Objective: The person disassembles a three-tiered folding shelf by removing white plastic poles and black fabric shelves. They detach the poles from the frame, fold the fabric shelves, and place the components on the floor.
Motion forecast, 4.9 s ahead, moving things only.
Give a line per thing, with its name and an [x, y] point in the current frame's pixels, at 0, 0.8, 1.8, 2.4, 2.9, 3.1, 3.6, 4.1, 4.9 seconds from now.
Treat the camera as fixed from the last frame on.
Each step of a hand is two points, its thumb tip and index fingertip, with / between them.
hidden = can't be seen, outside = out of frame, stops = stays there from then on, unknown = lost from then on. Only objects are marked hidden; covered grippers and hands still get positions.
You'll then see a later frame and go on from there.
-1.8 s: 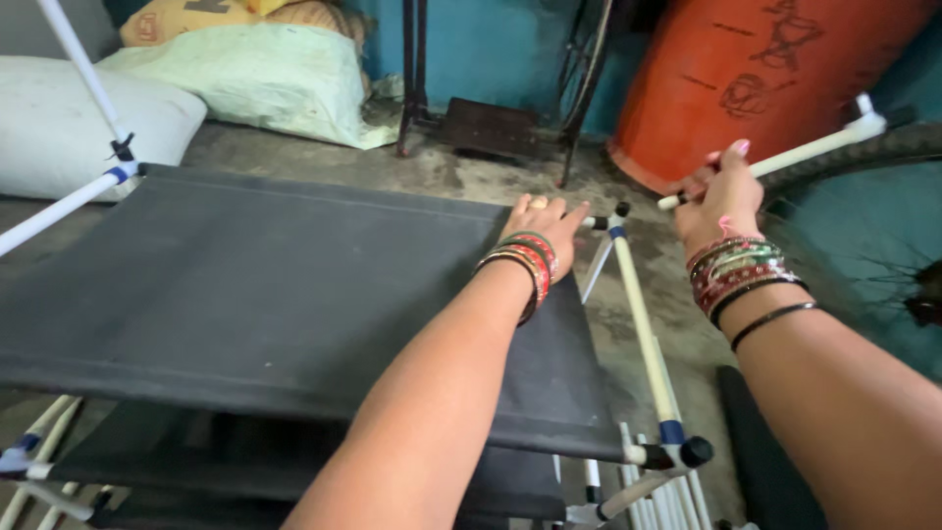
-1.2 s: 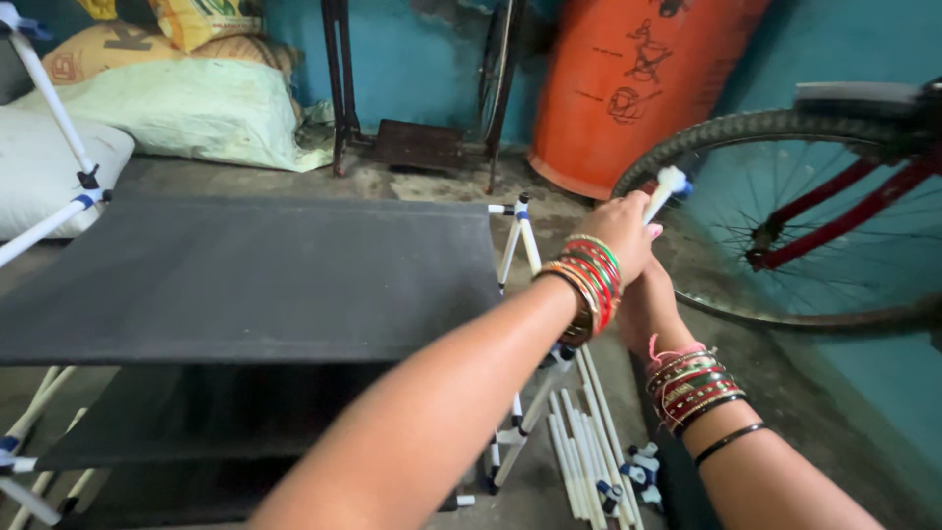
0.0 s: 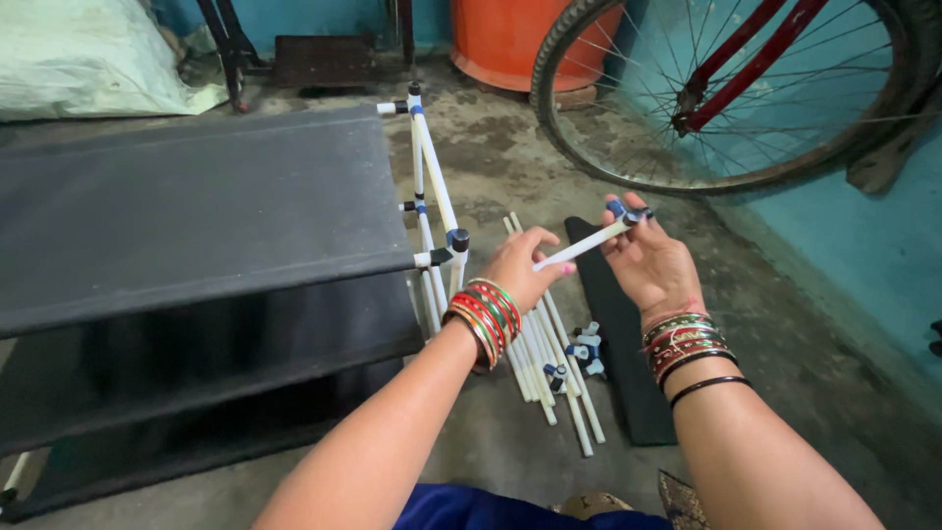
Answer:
short white plastic pole: [578, 247] [515, 283] [503, 297] [503, 297] hidden hidden hidden hidden hidden
blue and white corner connector: [627, 216] [594, 323] [565, 319] hidden hidden hidden hidden hidden hidden
left hand: [560, 257]/[551, 249] [516, 300]/[526, 284] [532, 335]/[532, 300] [520, 321]/[520, 298] [530, 170]/[543, 153] [442, 95]/[458, 85] outside outside outside
right hand: [641, 214]/[631, 194] [598, 320]/[602, 317] [551, 337]/[562, 334] [539, 319]/[547, 311] [526, 145]/[534, 134] [464, 118]/[468, 107] [57, 317]/[52, 248] [36, 274]/outside outside

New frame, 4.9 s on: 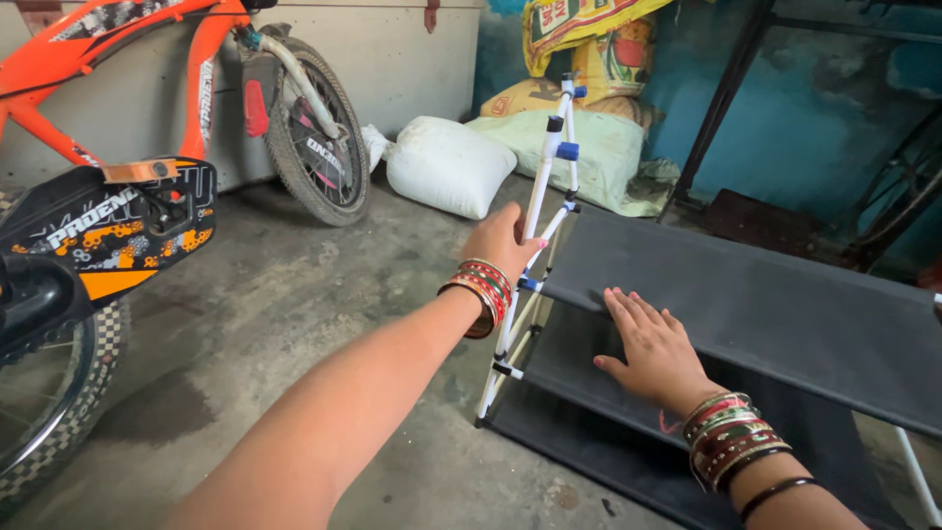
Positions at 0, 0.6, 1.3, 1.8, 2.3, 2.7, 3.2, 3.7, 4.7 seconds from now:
short white plastic pole: [537, 199] [545, 192] [540, 153] [674, 154] [900, 172] outside outside outside [824, 281]
white plastic pole: [564, 110] [560, 107] [621, 111] [676, 114] outside outside outside outside outside
short white plastic pole: [573, 147] [567, 168] [564, 151] [618, 147] outside outside outside [792, 528] [733, 242]
blue and white corner connector: [558, 144] [567, 142] [565, 85] [750, 105] outside outside outside outside outside
blue and white corner connector: [571, 88] [562, 93] [601, 109] [632, 122] outside outside outside outside [752, 353]
left hand: [541, 244]/[518, 236] [545, 236]/[527, 223] [537, 186]/[523, 187] [619, 192]/[628, 181] [785, 211]/[821, 211] outside [904, 363]/[893, 375] [872, 395]/[843, 386] [763, 334]/[773, 320]
right hand: [600, 361]/[607, 289] [602, 367]/[613, 293] [609, 372]/[622, 298] [726, 272]/[751, 242] outside outside outside outside outside

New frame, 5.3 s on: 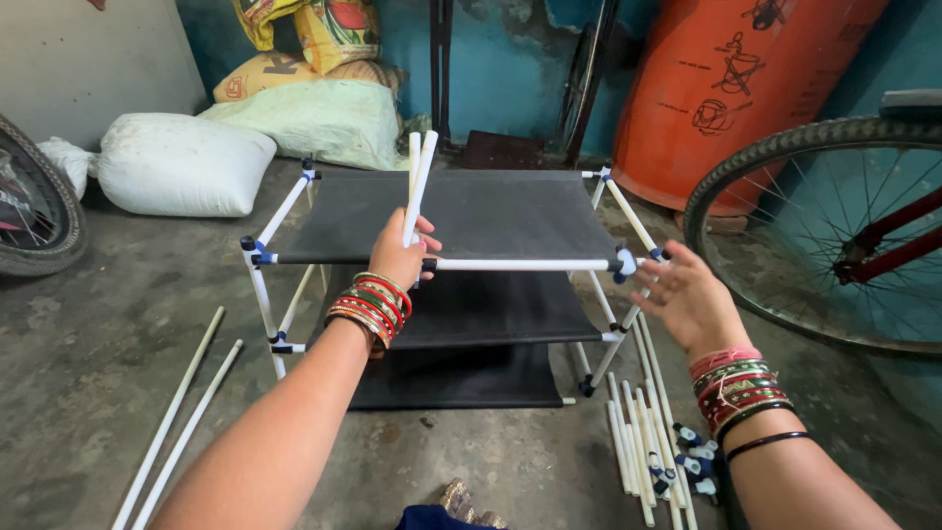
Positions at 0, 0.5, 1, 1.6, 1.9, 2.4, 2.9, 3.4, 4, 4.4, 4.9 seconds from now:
short white plastic pole: [419, 188] [404, 190] [498, 202] [501, 203] [500, 203] [507, 194] [472, 193] [540, 220] [514, 212] [505, 219] [617, 344]
white plastic pole: [523, 265] [513, 259] [628, 273] [644, 254] [650, 257] [642, 278] [675, 254] [628, 274] [646, 261] [666, 275] [675, 409]
short white plastic pole: [414, 169] [398, 175] [485, 193] [487, 194] [493, 195] [500, 176] [500, 215] [619, 254] [631, 242] [688, 280] [686, 395]
blue and white corner connector: [623, 265] [691, 263] [577, 299] [593, 282] [594, 280] [583, 299] [637, 284] [601, 287] [609, 274] hidden hidden
blue and white corner connector: [425, 265] [413, 267] [505, 288] [510, 285] [511, 283] [513, 276] [484, 278] [547, 279] [539, 255] [531, 263] [601, 385]
left hand: [419, 242]/[426, 229] [407, 244]/[412, 230] [508, 258]/[508, 248] [512, 250]/[510, 248] [509, 248]/[513, 245] [513, 243]/[514, 230] [481, 244]/[480, 223] [538, 265]/[536, 268] [522, 253]/[526, 257] [517, 257]/[517, 265] [596, 372]/[587, 366]
right hand: [667, 260]/[657, 250] [689, 266]/[693, 250] [573, 261]/[558, 274] [592, 254]/[589, 247] [601, 247]/[599, 247] [582, 249]/[581, 266] [631, 251]/[627, 243] [608, 253]/[594, 258] [626, 242]/[618, 236] [660, 267]/[656, 265] [665, 403]/[671, 412]

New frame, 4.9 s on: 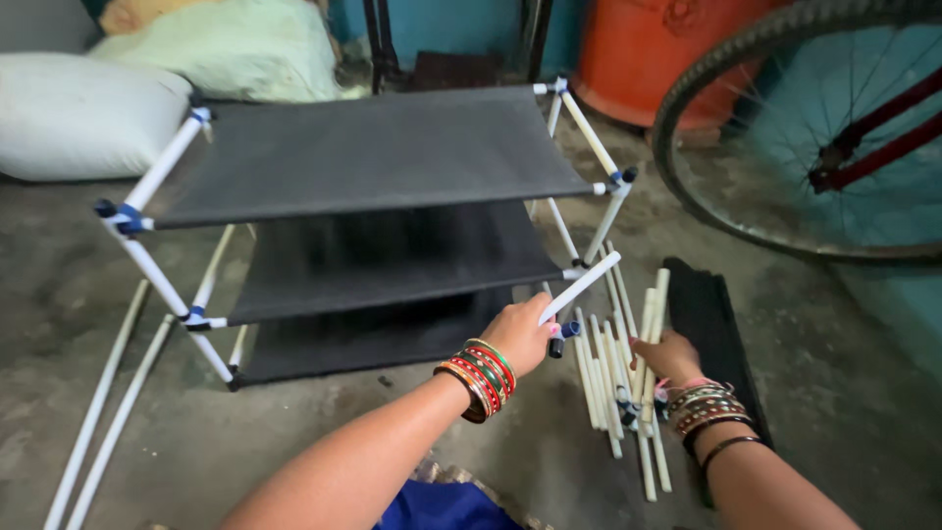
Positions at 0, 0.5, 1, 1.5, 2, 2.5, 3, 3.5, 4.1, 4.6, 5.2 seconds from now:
short white plastic pole: [578, 289] [581, 331] [576, 333] [587, 333] [590, 335] [598, 338] [600, 334] [606, 317] [600, 339] [555, 369] [555, 369]
blue and white corner connector: [562, 336] [568, 364] [566, 366] [578, 368] [582, 371] [588, 373] [590, 372] [625, 362] hidden hidden hidden
left hand: [556, 322]/[546, 316] [562, 352]/[554, 347] [559, 356]/[550, 352] [571, 359]/[562, 355] [575, 361]/[568, 357] [579, 363]/[574, 357] [582, 362]/[580, 350] [593, 350]/[589, 334] [587, 356]/[587, 342] [572, 350]/[561, 319] [559, 349]/[558, 330]
right hand: [632, 341]/[639, 349] [634, 369]/[656, 365] [647, 346]/[662, 357] [634, 382]/[631, 372] [636, 407]/[636, 398] [694, 383]/[700, 389] [668, 345]/[670, 336] [625, 348]/[616, 340] [668, 349]/[675, 330] [643, 376]/[650, 374] [620, 378]/[637, 374]

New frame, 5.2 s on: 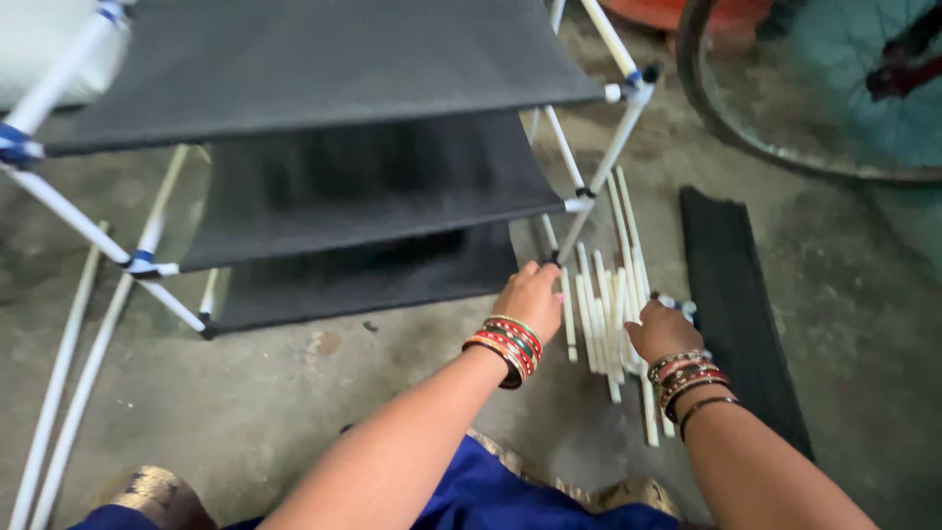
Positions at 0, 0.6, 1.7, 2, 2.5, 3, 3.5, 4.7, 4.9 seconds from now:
black fabric shelf: [331, 62] [331, 62] [336, 67] [310, 65] [234, 65] [187, 56] [307, 63] [322, 63] [317, 60]
white pole side frame: [609, 37] [609, 37] [609, 37] [609, 37] [609, 37] [609, 37] [593, 34] [576, 33] [607, 31]
left hand: [559, 295]/[559, 274] [462, 180]/[464, 166] outside/[9, 120] outside/[2, 130] outside [91, 120]/outside [547, 116]/[557, 101] [544, 124]/[551, 124] [498, 139]/[502, 126]
right hand: [627, 324]/[645, 319] [545, 192]/[559, 180] [7, 161]/outside [24, 162]/[43, 146] [10, 155]/outside [505, 106]/[507, 49] [629, 83]/[624, 91] [614, 91]/[609, 87] [662, 85]/[646, 87]

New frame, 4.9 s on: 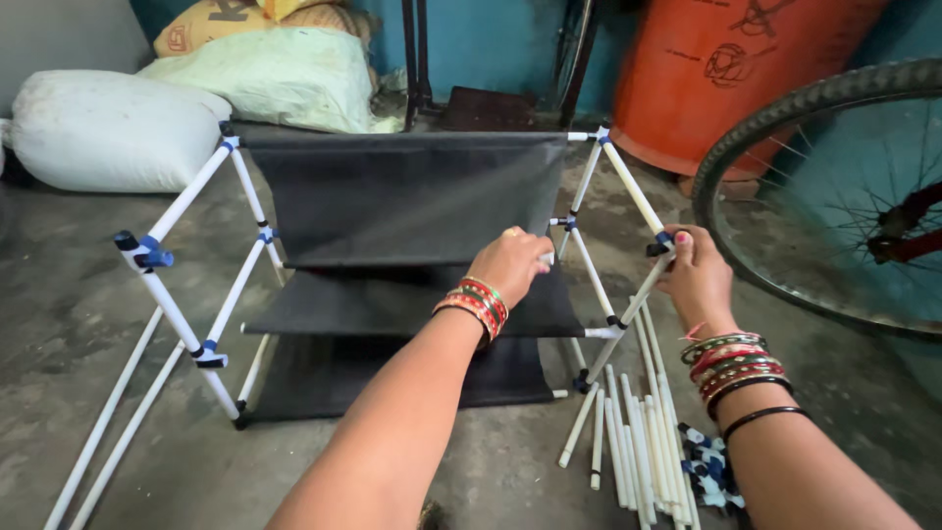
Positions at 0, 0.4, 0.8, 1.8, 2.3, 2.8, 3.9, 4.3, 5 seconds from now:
black fabric shelf: [409, 199] [407, 195] [415, 202] [380, 202] [398, 199] [400, 212] [351, 205] [351, 205] [336, 226]
white pole side frame: [633, 188] [603, 159] [617, 191] [645, 196] [578, 175] [578, 175] [578, 175] [578, 175] hidden
left hand: [543, 264]/[547, 255] [531, 281]/[551, 266] [534, 271]/[544, 251] [509, 161]/[513, 156] [465, 185]/[476, 168] [343, 194]/[344, 171] [305, 241]/[292, 213] [244, 169]/[228, 136] [235, 159]/[239, 163]
right hand: [680, 234]/[666, 233] [599, 215]/[606, 176] [564, 170]/[581, 134] [610, 189]/[629, 162] [544, 195]/[557, 161] [482, 226]/[491, 194] [458, 267]/[462, 240] [385, 203]/[367, 170] [382, 184]/[386, 180]

